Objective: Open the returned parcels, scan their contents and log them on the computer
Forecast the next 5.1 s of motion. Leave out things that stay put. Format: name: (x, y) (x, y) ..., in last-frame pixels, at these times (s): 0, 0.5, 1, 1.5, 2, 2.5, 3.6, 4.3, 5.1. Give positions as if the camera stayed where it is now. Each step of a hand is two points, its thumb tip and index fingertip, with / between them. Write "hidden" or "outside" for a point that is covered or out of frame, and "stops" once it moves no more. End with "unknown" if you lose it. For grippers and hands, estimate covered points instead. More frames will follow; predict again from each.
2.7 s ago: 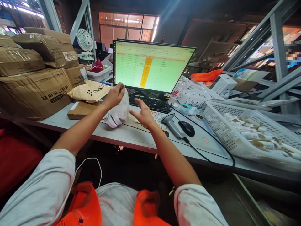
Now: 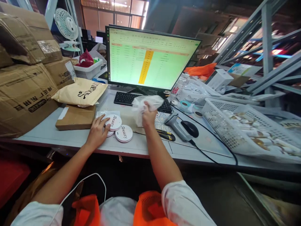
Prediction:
round white compact case: (113, 122) (111, 123) (119, 117) (125, 125) (128, 125) (127, 126) (129, 126) (129, 126) (125, 121)
round white compact case: (109, 132) (108, 130) (123, 125) (127, 135) (129, 134) stops
round white compact case: (124, 133) (124, 133) (124, 133) (124, 133) (128, 136) stops
small bottle with white cap: (146, 124) (146, 124) (146, 124) (142, 124) (141, 123) (154, 115) stops
grey barcode scanner: (177, 127) (177, 127) (177, 127) (177, 127) (177, 127) (177, 127) (175, 123) (184, 107) (174, 118)
flat white printed sachet: (107, 114) (107, 114) (107, 114) (107, 114) (107, 114) (107, 114) (114, 109) (128, 113) (129, 114)
left hand: (109, 124)/(110, 118) (114, 131)/(112, 121) (124, 125)/(117, 115) (127, 142)/(124, 124) (130, 139)/(126, 123) (130, 139)/(124, 123) (117, 114)/(114, 116) (125, 120)/(127, 118) (129, 127)/(127, 117)

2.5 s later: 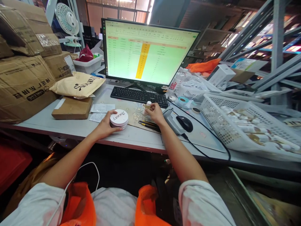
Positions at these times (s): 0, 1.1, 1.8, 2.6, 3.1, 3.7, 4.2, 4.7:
grey barcode scanner: (173, 122) (170, 117) (176, 100) (163, 108) (159, 115) (164, 107) (168, 116) (166, 117)
flat white printed sachet: (103, 108) (109, 102) (123, 105) (121, 106) stops
left hand: (122, 129)/(117, 114) (111, 105)/(109, 108) (119, 112)/(122, 111) (120, 117)/(119, 108) (123, 115)/(117, 105) (123, 115)/(123, 103) (121, 113)/(119, 107) (124, 124)/(122, 110)
right hand: (144, 108)/(150, 106) (170, 119)/(176, 115) (172, 106)/(179, 112) (160, 115)/(163, 117) (157, 126)/(157, 124) (163, 117)/(169, 119) (167, 120)/(171, 118) (167, 117)/(171, 110)

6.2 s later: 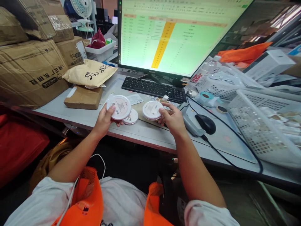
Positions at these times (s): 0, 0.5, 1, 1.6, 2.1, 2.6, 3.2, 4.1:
round white compact case: (153, 110) (147, 107) stops
round white compact case: (119, 107) (129, 110) (151, 97) (147, 102) stops
round white compact case: (131, 117) (131, 117) (130, 116) (126, 115) (141, 107) (147, 97) stops
flat white printed sachet: (134, 99) (134, 99) (134, 99) (134, 99) (134, 99) (130, 99) (123, 103) (122, 103)
black computer mouse: (206, 124) (206, 124) (206, 124) (206, 124) (206, 124) (206, 124) (206, 119) (210, 119)
left hand: (116, 105)/(117, 105) (127, 117)/(127, 108) (132, 110)/(129, 102) (118, 102)/(127, 111) (134, 112)/(131, 104) (126, 106)/(125, 98) (127, 112)/(121, 104) (122, 113)/(119, 107)
right hand: (158, 108)/(159, 105) (148, 107)/(154, 100) (151, 99)/(155, 88) (147, 105)/(145, 100) (144, 108)/(145, 105) (168, 107)/(168, 104) (201, 119)/(204, 113) (203, 120)/(204, 115)

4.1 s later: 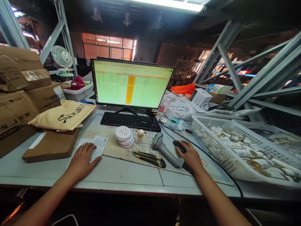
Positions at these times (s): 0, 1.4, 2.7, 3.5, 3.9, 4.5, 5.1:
grey barcode scanner: (166, 151) (164, 151) (121, 152) (170, 154) stops
flat white printed sachet: (97, 148) hidden (97, 160) stops
left hand: (99, 157)/(96, 150) (140, 131)/(141, 131) (100, 207)/(104, 182) (106, 175)/(109, 161) (133, 140)/(132, 136) (143, 120)/(143, 119) (147, 135)/(153, 126)
right hand: (176, 148)/(175, 143) (161, 159)/(164, 159) (119, 162)/(121, 158) (172, 143)/(175, 138) (177, 149)/(176, 141) stops

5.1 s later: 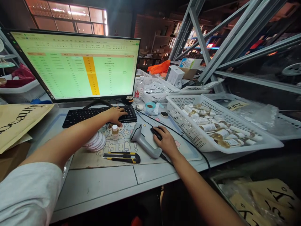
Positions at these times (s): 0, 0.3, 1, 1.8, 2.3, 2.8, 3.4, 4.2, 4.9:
left hand: (122, 126)/(128, 114) (125, 126)/(129, 115) (128, 125)/(131, 115) (131, 125)/(133, 114) (129, 119)/(130, 109) (71, 136)/(75, 128) (63, 147)/(67, 143) (64, 147)/(68, 143) (66, 149)/(68, 143)

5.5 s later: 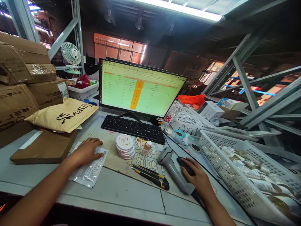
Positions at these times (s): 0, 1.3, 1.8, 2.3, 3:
small bottle with white cap: (147, 148) (147, 148) (147, 148) (147, 148) (199, 152)
flat white printed sachet: (92, 167) outside hidden hidden hidden
flat white printed sachet: (78, 163) outside hidden hidden hidden
black computer mouse: (187, 166) (190, 177) stops
left hand: (102, 153)/(103, 144) (68, 198)/(61, 196) outside/(84, 201) (126, 156)/(124, 134) (129, 158)/(123, 134)
right hand: (182, 167)/(181, 159) outside/(62, 200) outside (171, 135)/(172, 134) (198, 139)/(193, 150)

